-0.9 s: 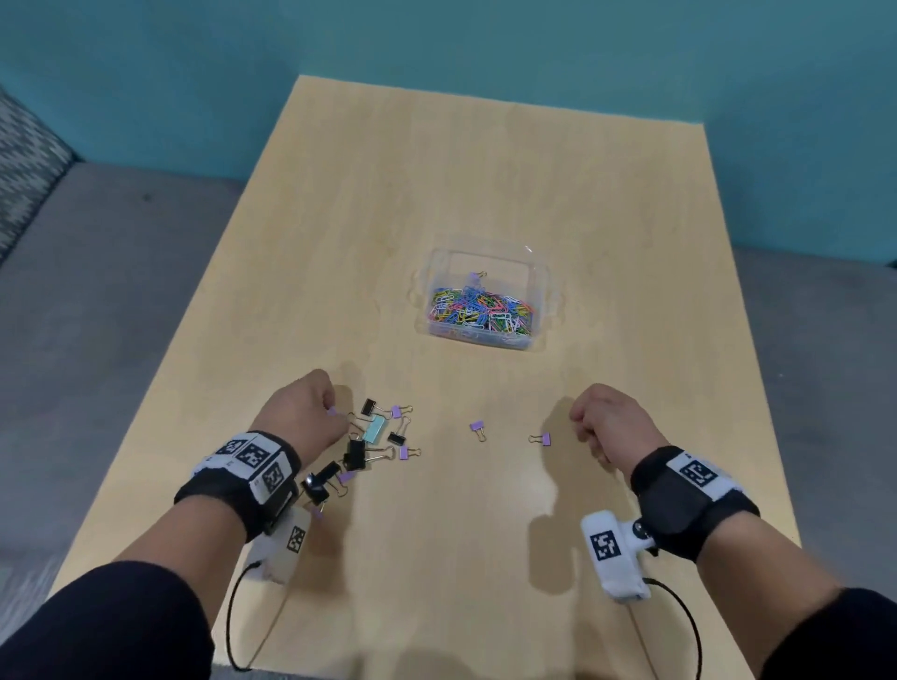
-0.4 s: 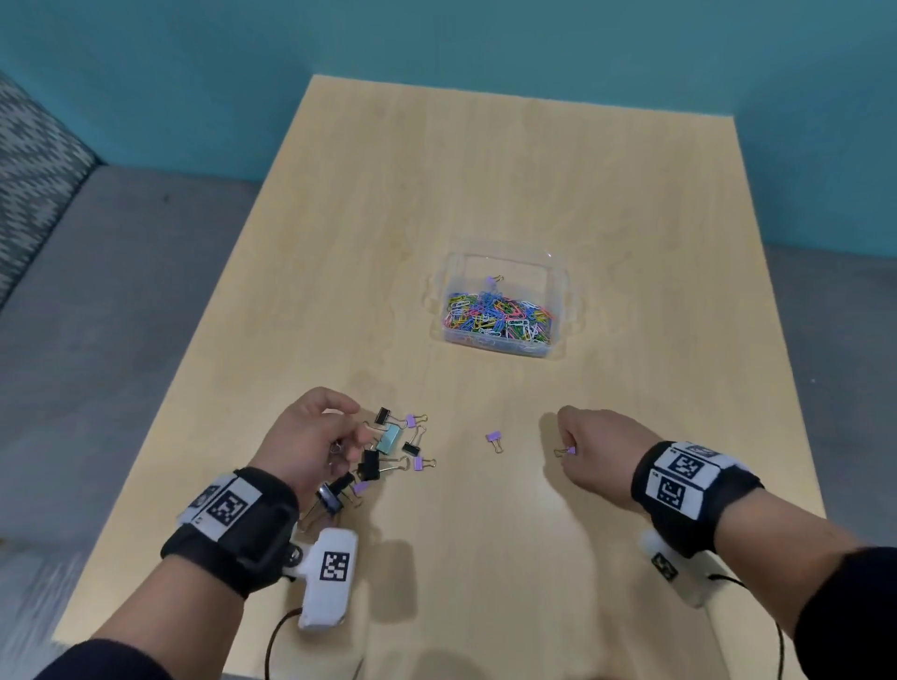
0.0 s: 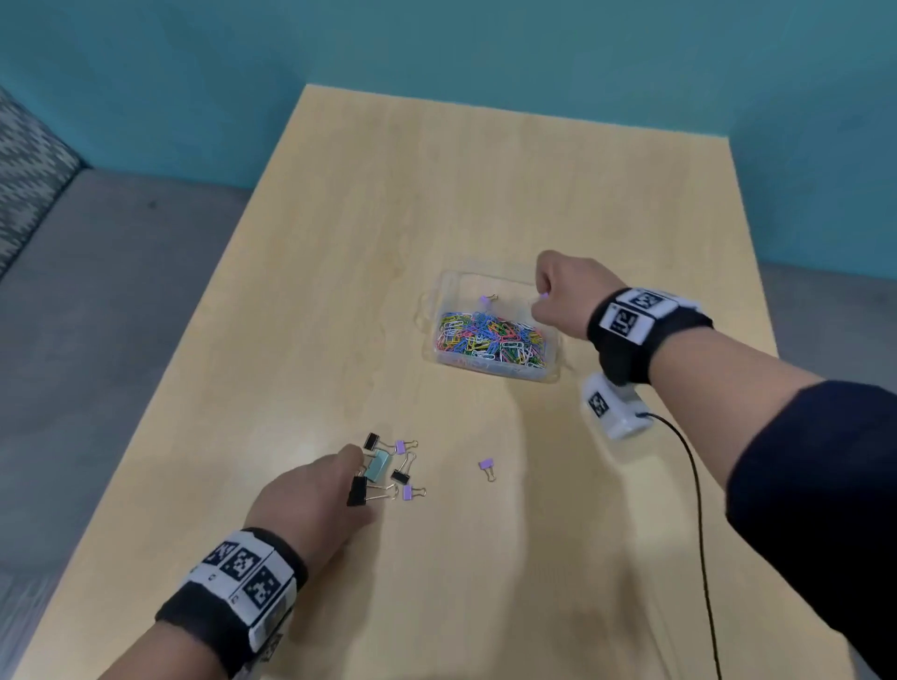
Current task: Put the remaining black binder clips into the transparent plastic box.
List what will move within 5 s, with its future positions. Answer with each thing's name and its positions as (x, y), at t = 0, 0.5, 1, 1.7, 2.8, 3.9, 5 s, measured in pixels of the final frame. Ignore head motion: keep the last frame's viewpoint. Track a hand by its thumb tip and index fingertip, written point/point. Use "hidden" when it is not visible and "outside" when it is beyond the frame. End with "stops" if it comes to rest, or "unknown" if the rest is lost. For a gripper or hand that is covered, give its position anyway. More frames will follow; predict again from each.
small purple binder clip: (544, 296) (489, 281) (489, 281) (489, 281) (489, 281) (489, 281) hidden
small purple binder clip: (486, 465) (486, 465) (491, 458) (498, 447) hidden hidden hidden
large black binder clip: (359, 491) (382, 433) (507, 277) (506, 298) stops
teal binder clip: (377, 465) (377, 465) (377, 465) (377, 465) (377, 468) (370, 427) (506, 289)
small black binder clip: (371, 442) (371, 442) (371, 442) hidden (351, 467) hidden (468, 295)
left hand: (377, 500)/(358, 474) (412, 452)/(377, 435) (519, 290)/(502, 268) (374, 426)/(384, 417) (358, 456)/(361, 452) (391, 439)/(367, 419) (342, 484)/(347, 463)
right hand: (545, 308)/(549, 296) (559, 287)/(545, 276) (503, 468)/(498, 448) (500, 458)/(487, 455) (418, 484)/(407, 457) (426, 442)/(400, 439) (519, 293)/(523, 285)

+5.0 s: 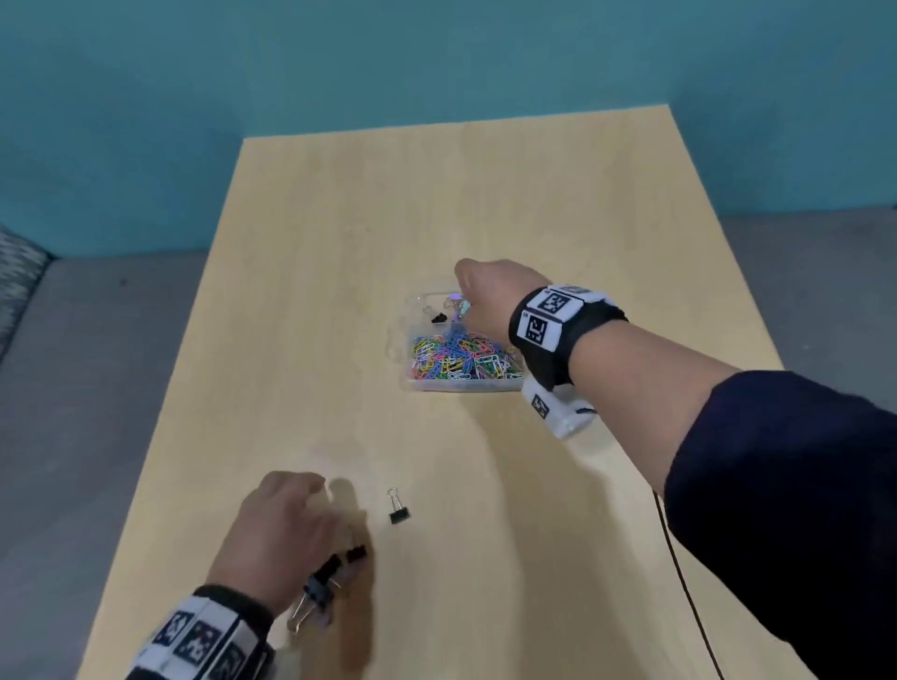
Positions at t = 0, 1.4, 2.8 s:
small black binder clip: (399, 515) (399, 515) (374, 516)
left hand: (334, 538)/(336, 516) (278, 574)/(281, 561) (324, 542)/(330, 559)
right hand: (479, 308)/(480, 300) (408, 507)/(399, 482) (378, 523)/(377, 510)

